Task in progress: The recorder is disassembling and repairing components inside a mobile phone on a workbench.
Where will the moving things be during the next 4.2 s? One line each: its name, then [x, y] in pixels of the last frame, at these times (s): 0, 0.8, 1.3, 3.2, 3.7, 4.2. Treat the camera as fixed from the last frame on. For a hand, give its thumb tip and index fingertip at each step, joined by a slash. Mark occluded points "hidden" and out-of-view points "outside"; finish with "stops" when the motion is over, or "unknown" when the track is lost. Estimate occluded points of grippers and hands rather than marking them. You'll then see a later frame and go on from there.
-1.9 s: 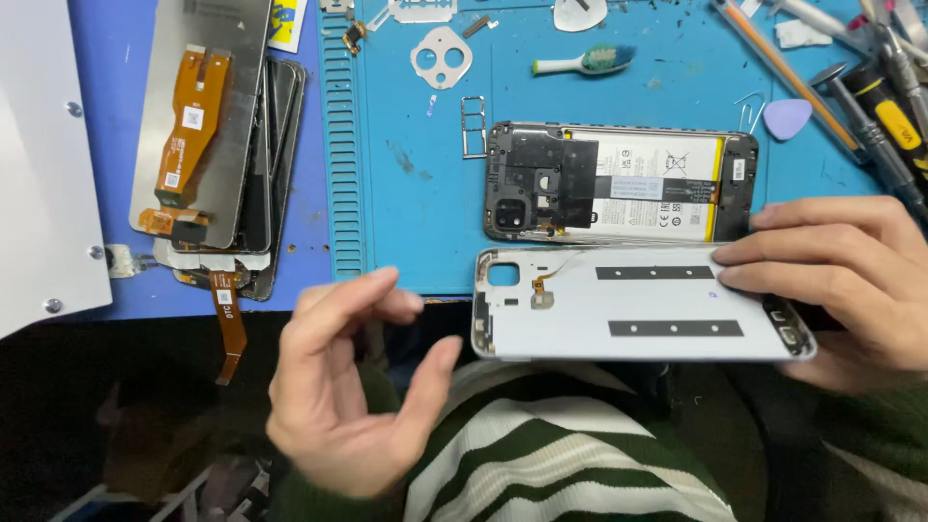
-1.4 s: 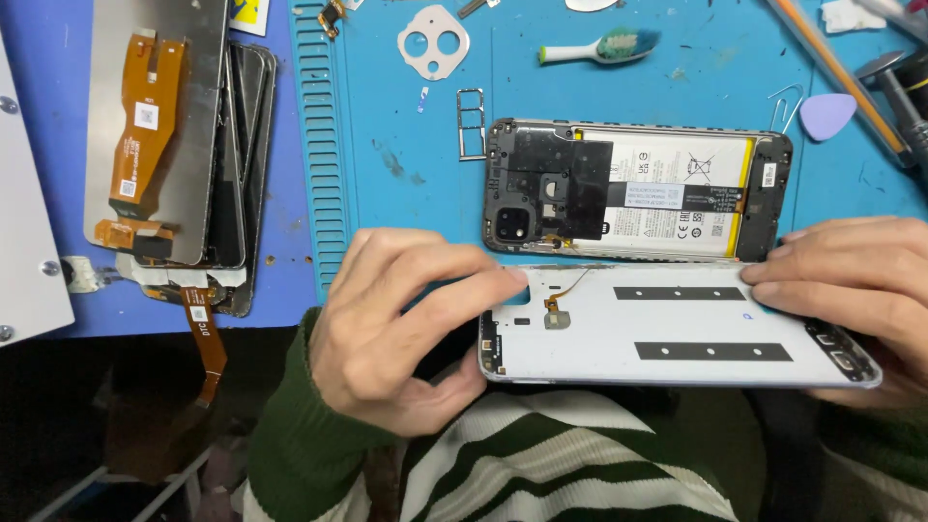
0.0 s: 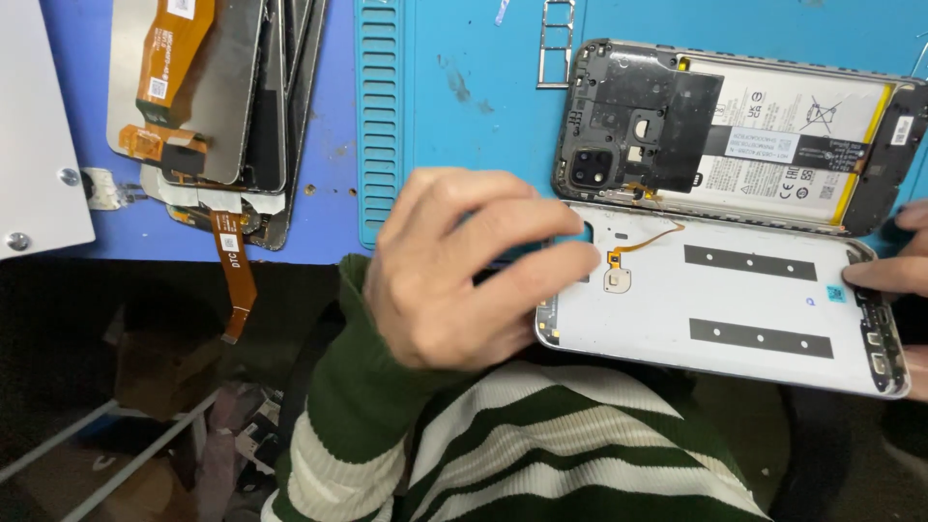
white phone back cover: [721, 300] [740, 298] [735, 307] [771, 322] [788, 336] [799, 365]
left hand: [568, 242]/[584, 250] [593, 266]/[622, 278] [604, 263]/[620, 286] [590, 284]/[630, 290] [595, 289]/[640, 296] [623, 363]/[642, 313]

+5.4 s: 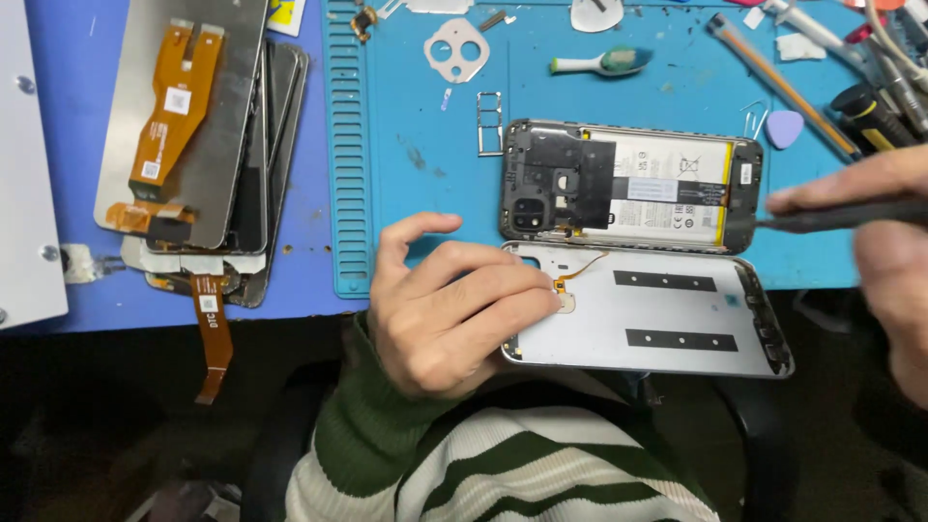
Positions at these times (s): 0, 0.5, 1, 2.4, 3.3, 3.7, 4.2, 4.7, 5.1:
white phone back cover: [645, 310] [615, 300] [608, 297] [617, 296] stops
dark grey precision screwdriver: hidden [708, 200] [698, 198] [689, 203] [668, 186] [668, 198] [663, 187] [669, 203] [672, 199]
left hand: [515, 291]/[554, 300] [522, 267]/[549, 291] [522, 261]/[548, 285] [529, 261]/[550, 285] stops

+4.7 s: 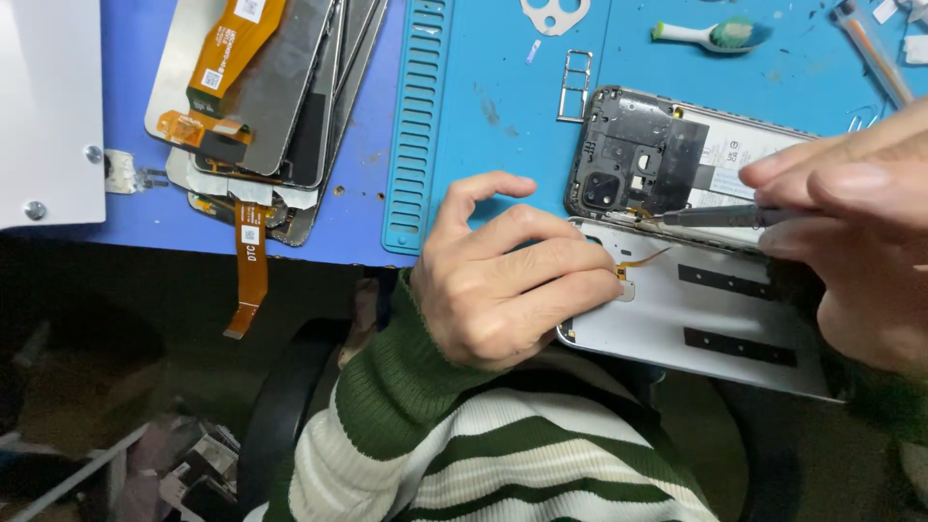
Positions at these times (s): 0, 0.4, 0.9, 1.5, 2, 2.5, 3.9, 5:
white phone back cover: [700, 309] [702, 309] [697, 308] [697, 309] [696, 312] [698, 312] [718, 317] [756, 338]
dark grey precision screwdriver: [761, 216] [766, 213] [757, 218] [765, 206] [762, 205] [764, 212] [908, 143] outside
left hand: [600, 262]/[616, 286] [602, 260]/[616, 286] [594, 259]/[616, 286] [594, 262]/[614, 284] [596, 264]/[613, 286] [596, 264]/[614, 287] [605, 271]/[629, 294] [631, 314]/[637, 306]
right hand: [799, 207]/[836, 166] [831, 195]/[850, 156] [789, 221]/[825, 170] [790, 210]/[844, 140] [831, 183]/[833, 141] [793, 198]/[830, 153] [913, 150]/[911, 132] outside

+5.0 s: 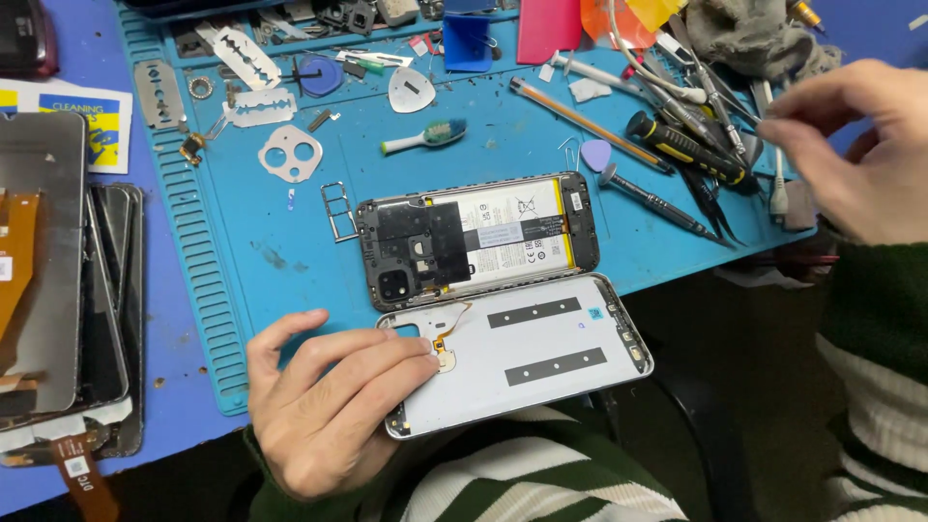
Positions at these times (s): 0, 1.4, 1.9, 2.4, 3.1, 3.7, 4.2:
white phone back cover: [515, 352] [471, 348] [450, 351] stops
black tweezers: [705, 199] [644, 213] [520, 232] [498, 247] [500, 246] [502, 246] [528, 227]
left hand: [395, 388]/[431, 364] [373, 351]/[416, 351] [354, 349]/[405, 353] [368, 338]/[403, 349] [370, 340]/[405, 351] [371, 341]/[408, 349] [364, 345]/[407, 351]
right hand: [761, 128]/[769, 112] [668, 198]/[618, 196] [488, 250]/[504, 224] [477, 275]/[495, 243] [477, 269]/[498, 239] [477, 267]/[498, 241] [482, 240]/[487, 238]

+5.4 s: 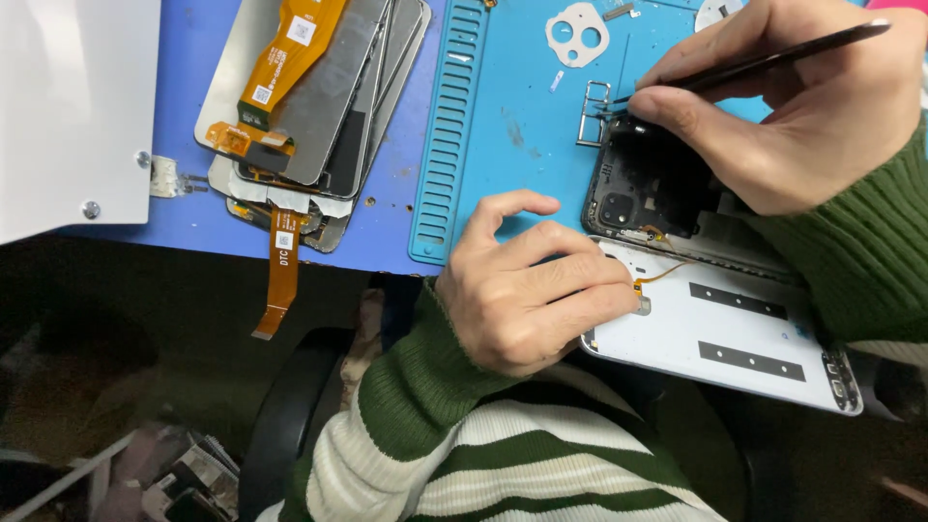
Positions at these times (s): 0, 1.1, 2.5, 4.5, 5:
white phone back cover: [713, 320] [717, 325] [715, 326] [775, 344] [781, 343]
dark grey precision screwdriver: [926, 240] [926, 240] [926, 240] [926, 240] outside
black tweezers: [747, 67] [801, 231] [761, 251] outside [909, 279]
left hand: [617, 279]/[635, 297] [617, 268]/[636, 300] [621, 274]/[636, 300] [639, 299]/[656, 313] [641, 298]/[665, 310]
right hand: [633, 81]/[666, 70] [735, 247]/[751, 248] [699, 255]/[701, 259] [872, 327]/[907, 299] [896, 259]/[909, 234]

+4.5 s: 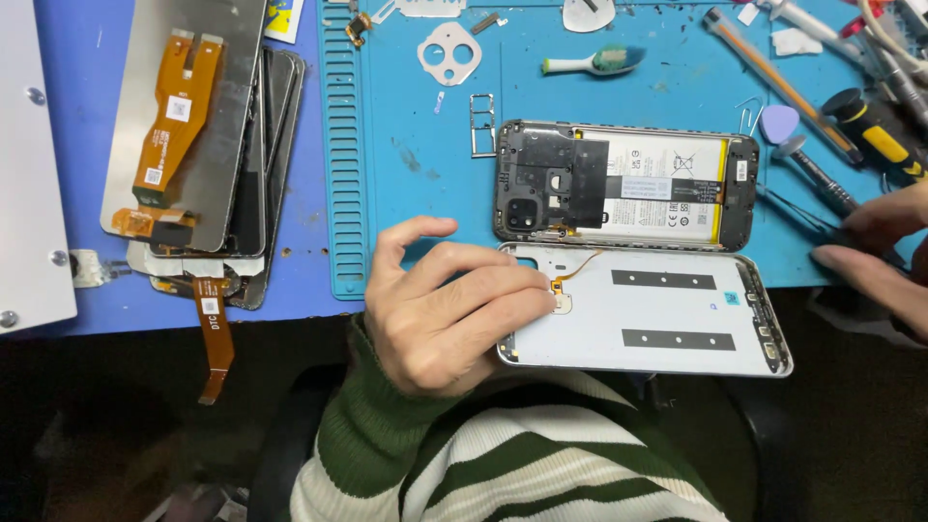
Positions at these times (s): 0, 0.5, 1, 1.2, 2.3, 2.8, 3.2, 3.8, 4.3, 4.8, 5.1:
white phone back cover: [644, 310] [652, 308] [640, 309] [632, 312] [636, 310] [651, 310] [652, 318] [662, 326] [664, 328] [658, 320] [622, 300]
dark grey precision screwdriver: [829, 186] [830, 174] [778, 180] [708, 144] [594, 200] [617, 190] [618, 191] [625, 185] [622, 191] [615, 191] [610, 163]
black tweezers: [826, 228] [802, 213] [802, 213] hidden hidden hidden hidden hidden hidden hidden hidden
left hand: [507, 295]/[547, 300] [515, 293]/[554, 296] [514, 287]/[551, 301] [512, 289]/[549, 301] [554, 305]/[553, 330] [563, 303]/[568, 314] [559, 316]/[568, 316] [555, 333]/[563, 320] [544, 329]/[564, 320] [502, 308]/[558, 302] [493, 281]/[540, 287]
right hand: [820, 259]/[848, 225] [827, 188]/[834, 162] [846, 164]/[776, 143] [680, 137]/[750, 48] [607, 215]/[628, 141] [594, 219]/[643, 139] [624, 196]/[640, 140] [637, 200]/[640, 124] [652, 178]/[648, 111] [622, 170]/[634, 127] [623, 130]/[651, 100]

